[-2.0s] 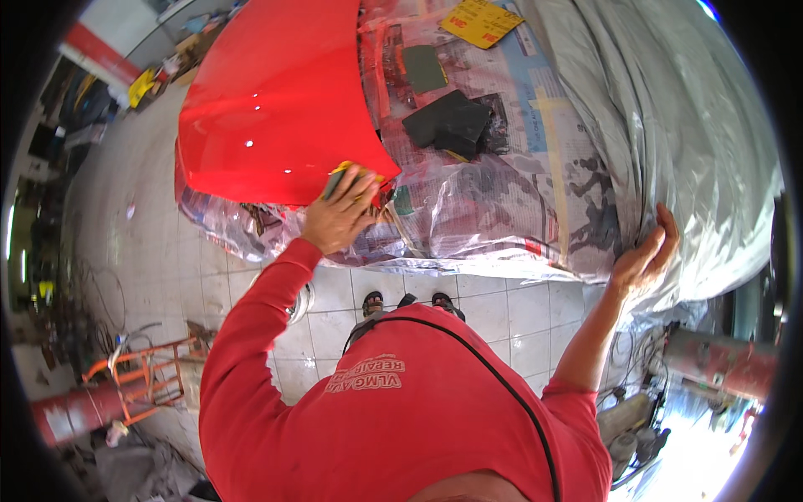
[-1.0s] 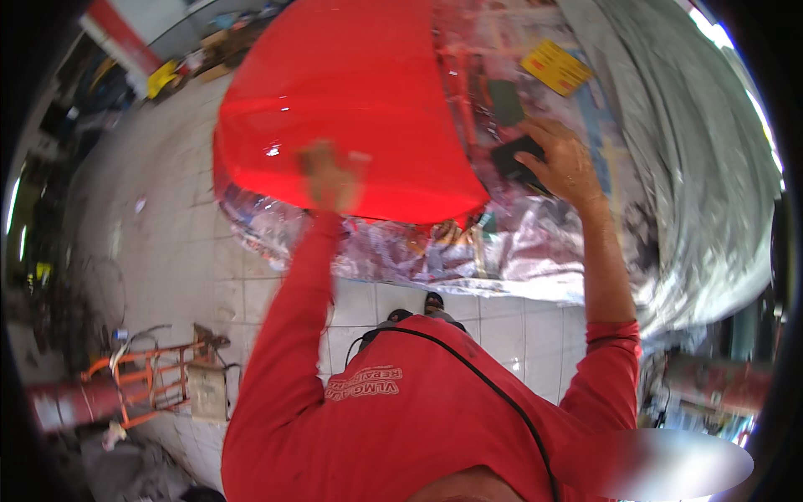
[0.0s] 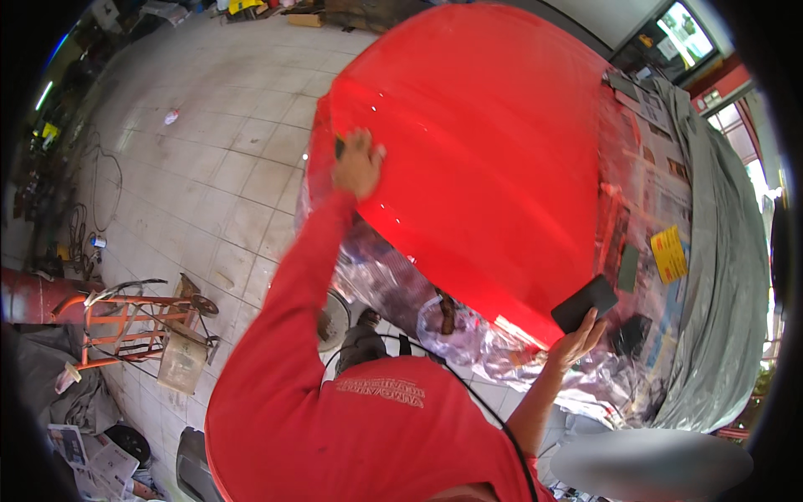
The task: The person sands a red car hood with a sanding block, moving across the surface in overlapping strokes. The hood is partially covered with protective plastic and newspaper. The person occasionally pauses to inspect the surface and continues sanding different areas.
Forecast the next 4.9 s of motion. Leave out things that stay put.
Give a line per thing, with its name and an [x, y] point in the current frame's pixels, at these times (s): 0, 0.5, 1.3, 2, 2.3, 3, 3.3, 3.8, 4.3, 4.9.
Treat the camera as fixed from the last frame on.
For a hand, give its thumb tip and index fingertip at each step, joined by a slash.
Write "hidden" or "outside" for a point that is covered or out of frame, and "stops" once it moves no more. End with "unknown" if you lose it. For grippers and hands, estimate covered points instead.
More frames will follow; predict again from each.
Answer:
yellow and green sandpaper block: [345, 147] [343, 169] [326, 172] [338, 113] [338, 101] [356, 99] [355, 111] [334, 91] [372, 114] [333, 91]
black rectangular rubber pad: [585, 304] [560, 283] [545, 287] [571, 306] [565, 267] [566, 274] [571, 279] stops
left hand: [378, 154]/[364, 136] [388, 166]/[356, 145] [368, 180]/[336, 153] [363, 118]/[352, 103] [384, 112]/[365, 94] [391, 112]/[368, 89] [397, 124]/[372, 100] [376, 86]/[349, 79] [410, 120]/[385, 96] [377, 89]/[351, 79]
right hand: [594, 311]/[595, 306] [567, 284]/[570, 290] [549, 292]/[557, 294] [572, 299]/[583, 313] [563, 274]/[572, 294] [564, 271]/[575, 288] [570, 276]/[584, 294] stops

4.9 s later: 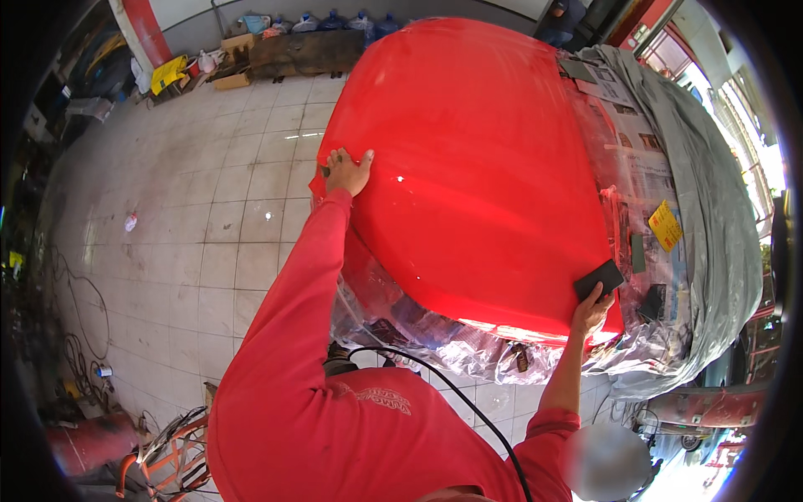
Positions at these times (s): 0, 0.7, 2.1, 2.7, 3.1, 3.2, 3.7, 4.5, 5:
yellow and green sandpaper block: [329, 169] [329, 183] [317, 187] [308, 154] [317, 175] [317, 178] [321, 186] stops
left hand: [378, 158]/[342, 150] [374, 172]/[338, 161] [356, 176]/[327, 169] [320, 156]/[315, 148] [357, 170]/[330, 163] [358, 166]/[329, 161] [359, 171]/[329, 166] [360, 177]/[334, 166] [358, 185]/[336, 175]

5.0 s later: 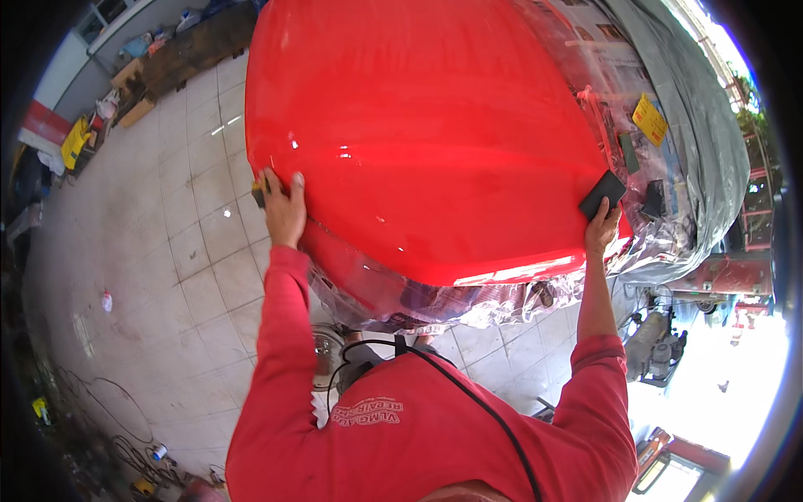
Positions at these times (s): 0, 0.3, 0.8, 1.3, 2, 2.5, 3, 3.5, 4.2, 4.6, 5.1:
yellow and green sandpaper block: [260, 195] [263, 197] [265, 189] [249, 183] [444, 168] [449, 172] [275, 328] [268, 339] [294, 354] [274, 312] [271, 291]
black rectangular rubber pad: [602, 196] [601, 193] [605, 193] [596, 184] [592, 194] [637, 200] [541, 186] [264, 249] [622, 233] [605, 240] [580, 251]
left hand: [295, 174]/[266, 171] [303, 174]/[269, 170] [309, 185]/[272, 168] [301, 156]/[258, 158] [474, 218]/[468, 166] [461, 200]/[467, 181] [281, 329]/[276, 317] [286, 340]/[275, 328] [301, 350]/[296, 350] [286, 315]/[281, 312] [277, 299]/[275, 294]
right hand: [604, 197]/[612, 200] [605, 193]/[615, 196] [609, 192]/[615, 196] [600, 187]/[609, 188] [595, 198]/[604, 200] [638, 204]/[645, 201] [539, 202]/[548, 194] [290, 263]/[289, 242] [617, 233]/[625, 234] [627, 240]/[633, 238] [573, 252]/[584, 252]

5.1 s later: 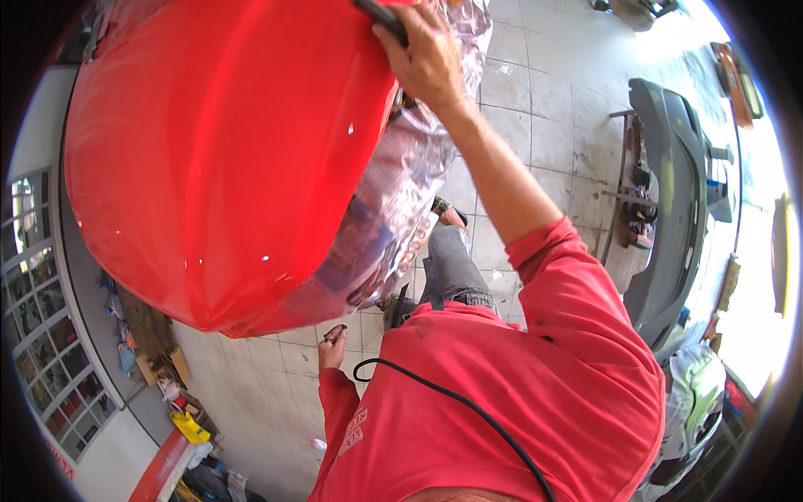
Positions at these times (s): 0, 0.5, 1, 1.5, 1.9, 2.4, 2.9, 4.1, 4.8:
yellow and green sandpaper block: [335, 333] [307, 366] [339, 366] [295, 359] [283, 366] [263, 335] [246, 341] hidden [238, 319]
black rectangular rubber pad: [383, 18] [268, 260] [224, 325] [308, 86] [321, 102] [340, 125] [220, 307] hidden hidden
left hand: [343, 332]/[341, 329] [312, 363]/[309, 359] [345, 365]/[347, 365] [306, 359]/[303, 355] [286, 361]/[287, 361] [268, 333]/[269, 332] [249, 343]/[251, 339] [285, 367]/[289, 368] [242, 319]/[245, 314]
right hand: [379, 29]/[388, 10] [288, 272]/[275, 257] [243, 325]/[228, 316] [329, 95]/[333, 83] outside [345, 136]/[342, 112] [239, 309]/[232, 303] outside [229, 173]/[233, 154]

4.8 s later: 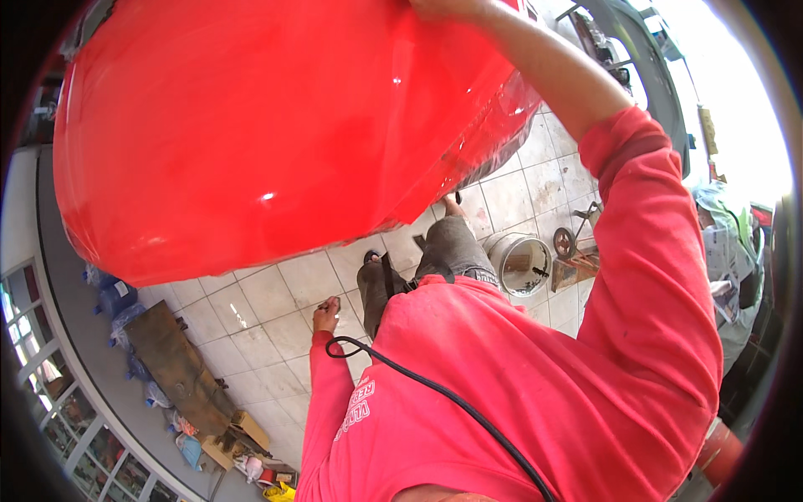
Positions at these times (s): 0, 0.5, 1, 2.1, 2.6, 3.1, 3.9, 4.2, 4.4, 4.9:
yellow and green sandpaper block: [329, 305] [327, 335] [326, 362] [309, 341] [310, 310] [326, 314] [358, 322] [360, 317] [356, 316] [330, 339]
black rectangular rubber pad: hidden hidden [492, 350] [348, 171] [358, 2] hidden hidden hidden hidden [405, 95]
left hand: [336, 299]/[334, 297] [333, 342]/[334, 342] [337, 360]/[331, 360] [313, 337]/[314, 338] [314, 305]/[314, 308] [381, 312]/[379, 321] [362, 312]/[365, 319] [363, 310]/[361, 311] [357, 308]/[359, 310] [335, 333]/[335, 333]
right hand: outside [399, 240]/[402, 233] [488, 349]/[494, 339] [350, 182]/[335, 139] [356, 22]/outside outside outside outside outside [424, 107]/[427, 96]

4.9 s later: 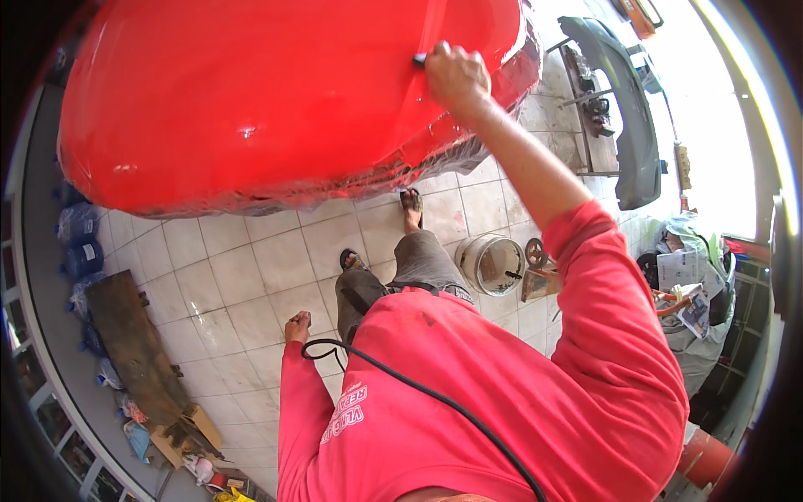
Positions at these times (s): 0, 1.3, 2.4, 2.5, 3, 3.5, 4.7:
yellow and green sandpaper block: [300, 319] [325, 331] [280, 322] [279, 332] [277, 307] [258, 305] [162, 313]
black rectangular rubber pad: [423, 60] [452, 241] [469, 282] [460, 280] [461, 304] [452, 324] [311, 263]
left hand: [307, 313]/[306, 315] [335, 324]/[330, 319] [286, 316]/[287, 317] [283, 324]/[286, 330] [280, 301]/[283, 301] [263, 301]/[264, 299] [163, 302]/[166, 304]
right hand: [438, 71]/[440, 64] [453, 252]/[455, 242] [460, 277]/[471, 271] [450, 276]/[462, 270] [451, 298]/[462, 292] [441, 321]/[454, 313] [303, 258]/[314, 249]

